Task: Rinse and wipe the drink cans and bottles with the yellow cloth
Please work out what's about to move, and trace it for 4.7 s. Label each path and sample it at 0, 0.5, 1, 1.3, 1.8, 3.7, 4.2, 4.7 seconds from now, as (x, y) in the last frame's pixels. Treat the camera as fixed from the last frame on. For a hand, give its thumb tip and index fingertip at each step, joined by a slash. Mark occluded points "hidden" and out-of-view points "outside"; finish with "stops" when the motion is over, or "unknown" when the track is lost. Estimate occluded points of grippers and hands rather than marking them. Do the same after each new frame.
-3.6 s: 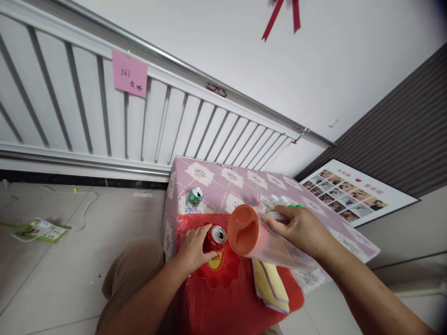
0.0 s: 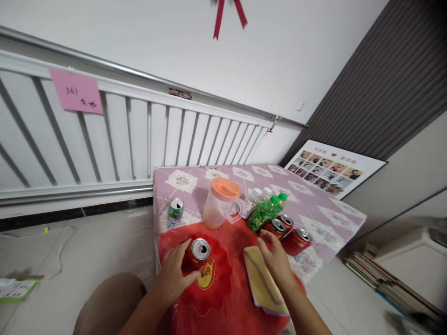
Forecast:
yellow cloth: (263, 281) (257, 271) (264, 275) (266, 277) (268, 279) (271, 277) (265, 271) (254, 262)
right hand: (258, 237)/(259, 231) (247, 271)/(255, 252) (251, 271)/(256, 253) (251, 272)/(257, 252) (252, 272)/(257, 252) (265, 274)/(258, 249) (258, 261)/(243, 236) (247, 252)/(237, 230)

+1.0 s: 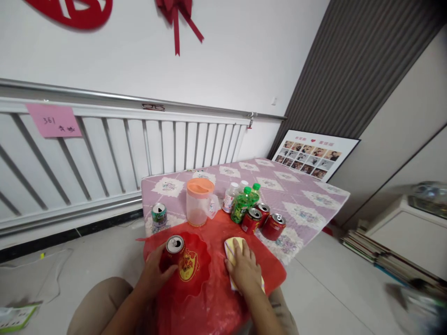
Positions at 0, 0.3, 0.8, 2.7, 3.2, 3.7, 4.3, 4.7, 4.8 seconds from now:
red drink can: (172, 251) (172, 251) (174, 251) hidden (173, 252) (181, 250) (192, 247) (189, 251) (188, 251)
yellow cloth: (239, 259) (241, 261) (243, 262) (245, 258) (233, 251) (225, 246) (221, 253) stops
right hand: (230, 259)/(236, 241) (231, 259)/(236, 241) (231, 259)/(236, 240) (242, 258)/(236, 237) (227, 245)/(218, 226) (220, 239)/(213, 223) (217, 255)/(209, 231) (216, 254)/(207, 233) (216, 256)/(206, 235)

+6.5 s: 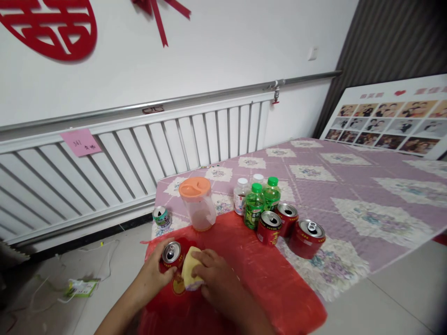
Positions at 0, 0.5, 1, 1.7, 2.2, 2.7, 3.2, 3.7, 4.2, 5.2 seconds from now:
red drink can: (173, 257) (173, 256) (174, 257) (173, 259) (171, 259) (172, 262) (172, 265) (170, 268) stops
yellow cloth: (193, 268) (191, 270) (205, 271) (196, 282) (196, 285) (199, 283) (198, 284) (198, 289) stops
left hand: (172, 266)/(174, 239) (168, 267)/(176, 238) (175, 263)/(173, 241) (175, 266)/(172, 243) (173, 266)/(170, 242) (172, 271)/(172, 243) (168, 277)/(174, 246) (168, 279)/(172, 245) (168, 274)/(174, 249) (164, 276)/(171, 242)
right hand: (206, 285)/(190, 278) (202, 285)/(187, 279) (206, 261)/(201, 246) (191, 267)/(194, 241) (193, 274)/(193, 242) (195, 271)/(194, 241) (195, 276)/(191, 243) (193, 281)/(190, 248) (192, 279)/(188, 248) (190, 284)/(187, 252)

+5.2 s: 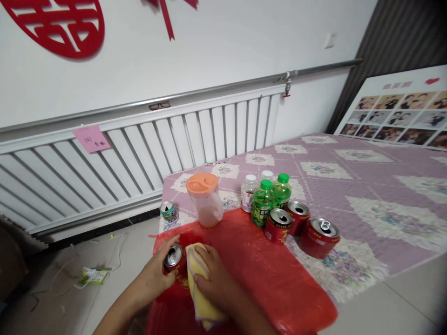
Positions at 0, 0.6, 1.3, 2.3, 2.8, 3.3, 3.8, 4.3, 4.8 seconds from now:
yellow cloth: (203, 284) (202, 284) (202, 285) (201, 283) (202, 284) (200, 280) (203, 284) (202, 291) (190, 304)
left hand: (172, 269)/(179, 237) (171, 267)/(178, 237) (172, 266)/(175, 235) (177, 262)/(170, 233) (171, 264)/(173, 233) (175, 261)/(173, 233) (174, 264)/(174, 233) (176, 262)/(176, 231) (176, 262)/(177, 230)
right hand: (198, 278)/(194, 247) (198, 275)/(194, 247) (197, 278)/(195, 248) (197, 275)/(194, 246) (198, 276)/(194, 248) (198, 273)/(194, 243) (198, 276)/(195, 247) (198, 281)/(193, 252) (188, 291)/(187, 260)

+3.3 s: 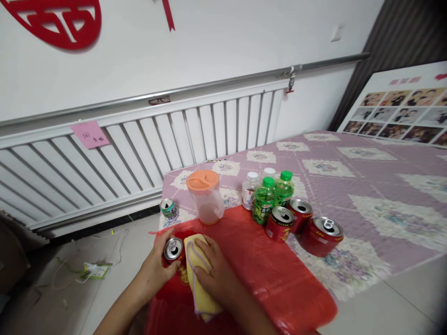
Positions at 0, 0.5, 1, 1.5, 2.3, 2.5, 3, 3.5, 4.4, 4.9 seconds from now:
yellow cloth: (200, 277) (203, 281) (203, 288) (190, 302) (189, 288) (188, 289) (190, 282) (188, 288) (186, 292) (186, 279)
left hand: (176, 258)/(173, 230) (174, 261)/(175, 230) (176, 259)/(176, 228) (177, 260)/(177, 227) (165, 261)/(180, 228) (165, 260)/(180, 229) (173, 256)/(176, 228) (167, 257)/(177, 230) (164, 260)/(178, 229) (171, 253)/(175, 226)
right hand: (198, 270)/(194, 241) (199, 274)/(195, 245) (199, 279)/(193, 250) (189, 289)/(187, 257) (190, 271)/(195, 245) (188, 272)/(193, 247) (188, 265)/(194, 240) (186, 272)/(190, 245) (183, 274)/(189, 248) (184, 267)/(191, 240)

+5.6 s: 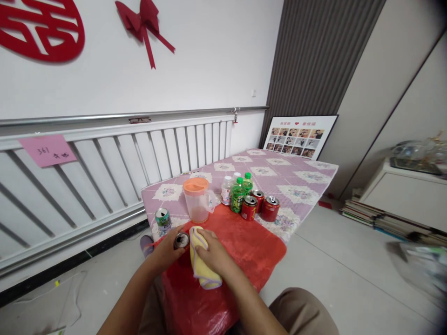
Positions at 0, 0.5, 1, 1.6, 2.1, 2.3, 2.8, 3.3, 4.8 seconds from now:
yellow cloth: (203, 259) (206, 271) (204, 269) (204, 268) (205, 270) (205, 266) (205, 268) (203, 275) (203, 259)
right hand: (198, 249)/(196, 230) (200, 260)/(197, 241) (199, 256)/(196, 237) (199, 255)/(196, 237) (200, 259)/(198, 241) (200, 254)/(197, 235) (200, 258)/(196, 242) (200, 267)/(194, 252) (197, 246)/(190, 237)

